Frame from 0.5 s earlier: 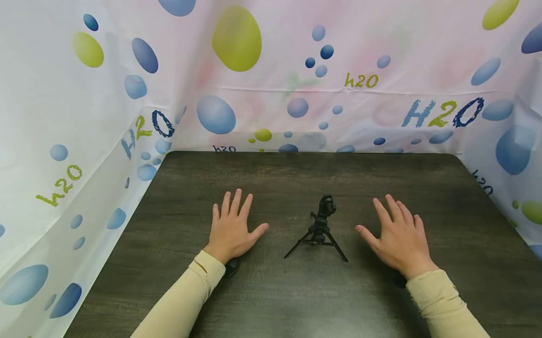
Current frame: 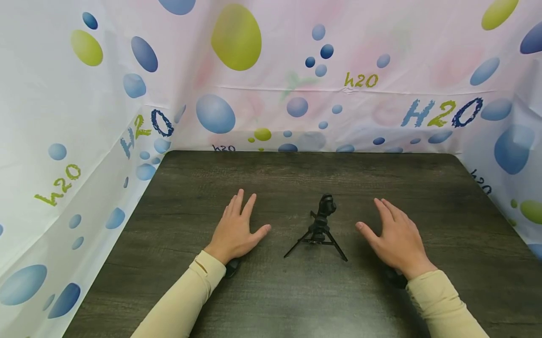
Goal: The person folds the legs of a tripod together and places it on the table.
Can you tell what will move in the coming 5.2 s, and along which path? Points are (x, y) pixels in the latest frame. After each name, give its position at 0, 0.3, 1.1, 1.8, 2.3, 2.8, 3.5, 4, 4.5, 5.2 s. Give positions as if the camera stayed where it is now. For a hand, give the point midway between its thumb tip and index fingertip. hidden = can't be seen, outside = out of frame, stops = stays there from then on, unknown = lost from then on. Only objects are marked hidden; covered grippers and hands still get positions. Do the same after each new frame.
left hand: (261, 210) (262, 208) (268, 213) (277, 224) (283, 234) (286, 242) (290, 249) stops
right hand: (368, 213) (367, 213) (353, 211) (345, 212) (339, 212) (336, 211) (330, 208) (328, 207) (328, 206) (322, 207)

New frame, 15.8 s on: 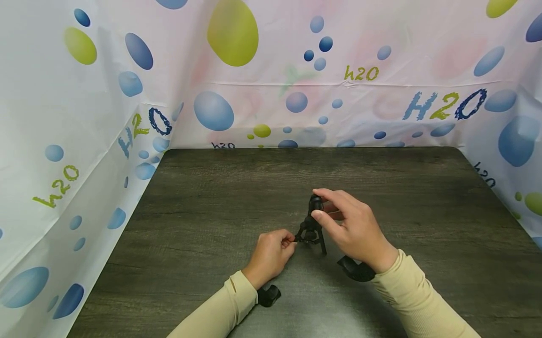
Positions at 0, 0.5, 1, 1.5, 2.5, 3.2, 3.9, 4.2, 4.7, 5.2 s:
right hand: (313, 203) (313, 204) (314, 203) (314, 202) (317, 205) (324, 237) (323, 245) stops

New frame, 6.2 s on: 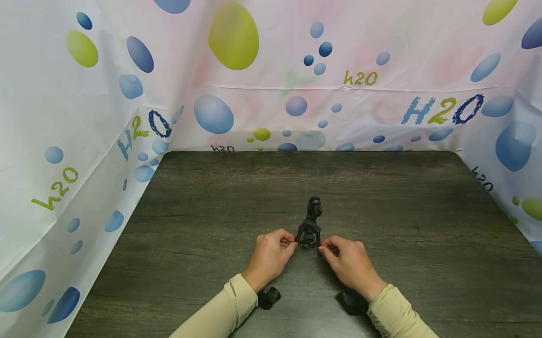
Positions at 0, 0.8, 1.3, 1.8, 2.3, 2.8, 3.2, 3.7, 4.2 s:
right hand: (319, 249) (318, 249) (317, 249) (317, 249) (316, 250) (312, 253) (307, 256) (300, 258) (316, 251)

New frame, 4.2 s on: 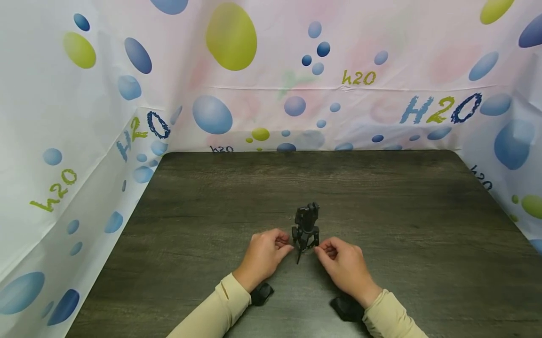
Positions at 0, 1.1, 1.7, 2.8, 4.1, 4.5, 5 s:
left hand: (291, 245) (297, 246) (297, 245) (296, 243) (296, 236) (294, 220) (312, 211)
right hand: (316, 251) (317, 247) (317, 247) (314, 249) (303, 257) (316, 249) (315, 243)

